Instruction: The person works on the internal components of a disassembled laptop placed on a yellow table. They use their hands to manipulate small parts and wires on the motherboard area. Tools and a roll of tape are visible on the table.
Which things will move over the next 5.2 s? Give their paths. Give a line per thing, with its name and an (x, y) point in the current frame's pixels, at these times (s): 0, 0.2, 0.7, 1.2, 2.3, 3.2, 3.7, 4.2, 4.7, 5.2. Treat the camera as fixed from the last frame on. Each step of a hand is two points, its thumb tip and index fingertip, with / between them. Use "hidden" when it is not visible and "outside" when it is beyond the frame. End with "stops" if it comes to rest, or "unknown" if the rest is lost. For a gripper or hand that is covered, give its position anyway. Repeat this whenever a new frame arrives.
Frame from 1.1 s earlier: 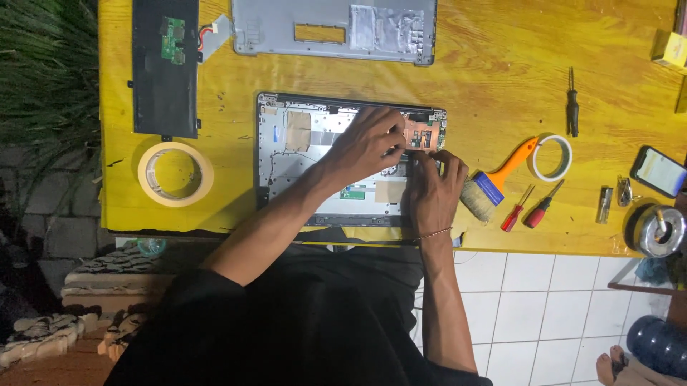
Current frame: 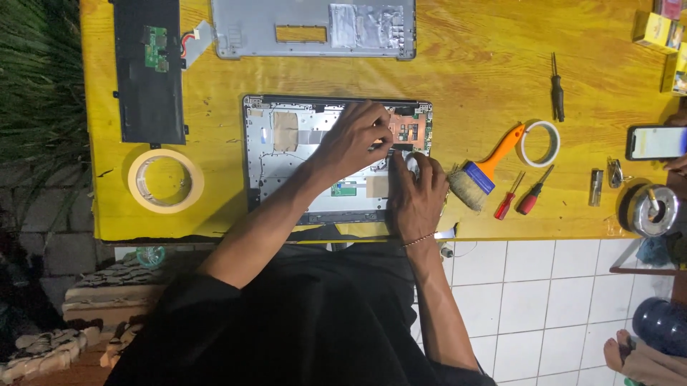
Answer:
left hand: (389, 140)/(382, 145) (389, 140)/(381, 145) (389, 142)/(382, 146) (388, 146)/(386, 146) (395, 150)/(391, 153) (389, 149)/(386, 147) (385, 169)/(395, 160) (390, 173)/(399, 156) (402, 188)/(397, 164) (396, 193)/(392, 161)
right hand: (410, 171)/(393, 152) (405, 172)/(393, 151) (403, 176)/(400, 153) (405, 186)/(403, 158) (412, 184)/(406, 158) (415, 186)/(404, 159) (410, 186)/(409, 153) (428, 181)/(416, 156) (417, 183)/(404, 156) (415, 188)/(401, 155)

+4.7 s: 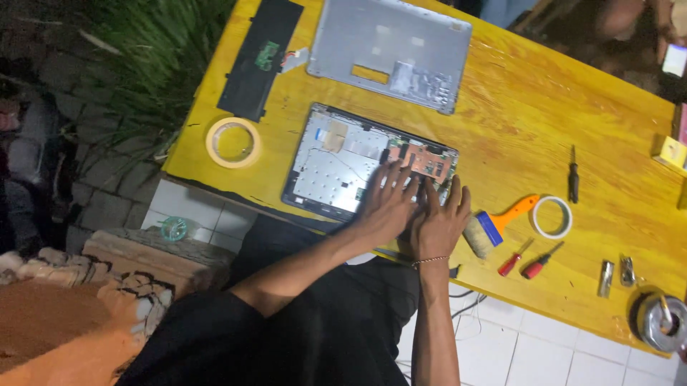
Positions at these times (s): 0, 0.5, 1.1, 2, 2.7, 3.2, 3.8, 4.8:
small green circuit board: (266, 56) (266, 56) (266, 56) (266, 56) (266, 56) (266, 56) (276, 60) (311, 161)
left hand: (417, 203)/(418, 181) (411, 204)/(415, 175) (311, 220)/(314, 200) (239, 162)/(183, 122) (259, 163)/(215, 123) (274, 97)/(230, 51) (278, 75)/(265, 62) (306, 174)/(301, 158)
right hand: (431, 208)/(426, 182) (428, 211)/(424, 178) (438, 220)/(443, 192) (443, 215)/(453, 201) (439, 211)/(450, 200) (445, 212)/(452, 200) (448, 214)/(454, 201) (437, 212)/(439, 201)

